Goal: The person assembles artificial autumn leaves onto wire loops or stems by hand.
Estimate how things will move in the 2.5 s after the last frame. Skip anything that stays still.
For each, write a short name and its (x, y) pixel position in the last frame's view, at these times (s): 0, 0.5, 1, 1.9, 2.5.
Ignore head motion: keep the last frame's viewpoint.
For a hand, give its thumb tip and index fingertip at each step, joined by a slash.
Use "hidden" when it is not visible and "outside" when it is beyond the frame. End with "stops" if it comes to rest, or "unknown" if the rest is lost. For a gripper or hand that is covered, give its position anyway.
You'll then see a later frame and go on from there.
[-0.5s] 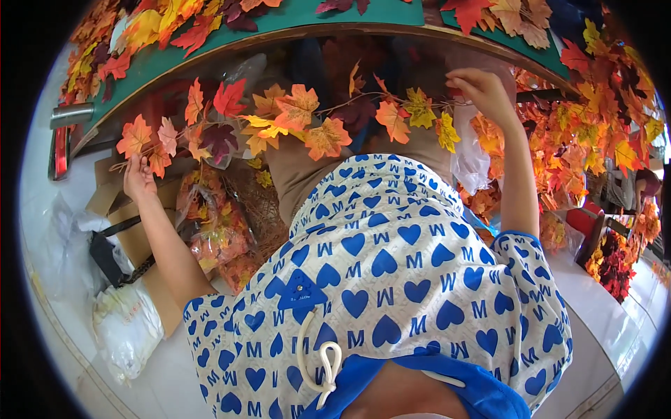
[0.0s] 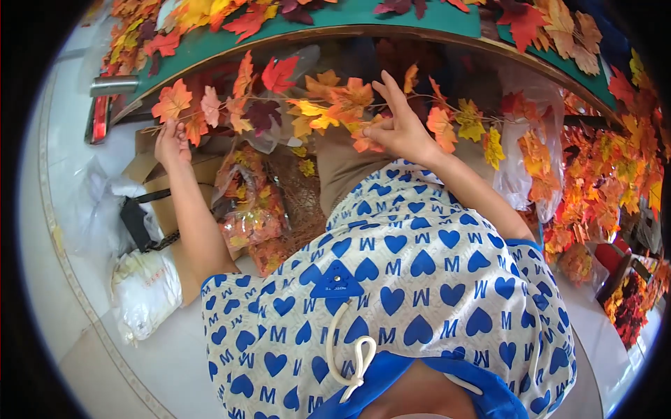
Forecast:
artificial autumn leaf garland: (330, 108) (316, 116) (330, 110) (394, 105) (372, 114)
left hand: (169, 119)/(171, 118) (167, 119)/(169, 119) (211, 107)/(189, 90) (432, 136)/(434, 115) (315, 99)/(298, 87)
right hand: (372, 130)/(383, 78) (367, 150)/(356, 134) (365, 123)/(357, 115) (427, 117)/(416, 106) (341, 94)/(342, 90)

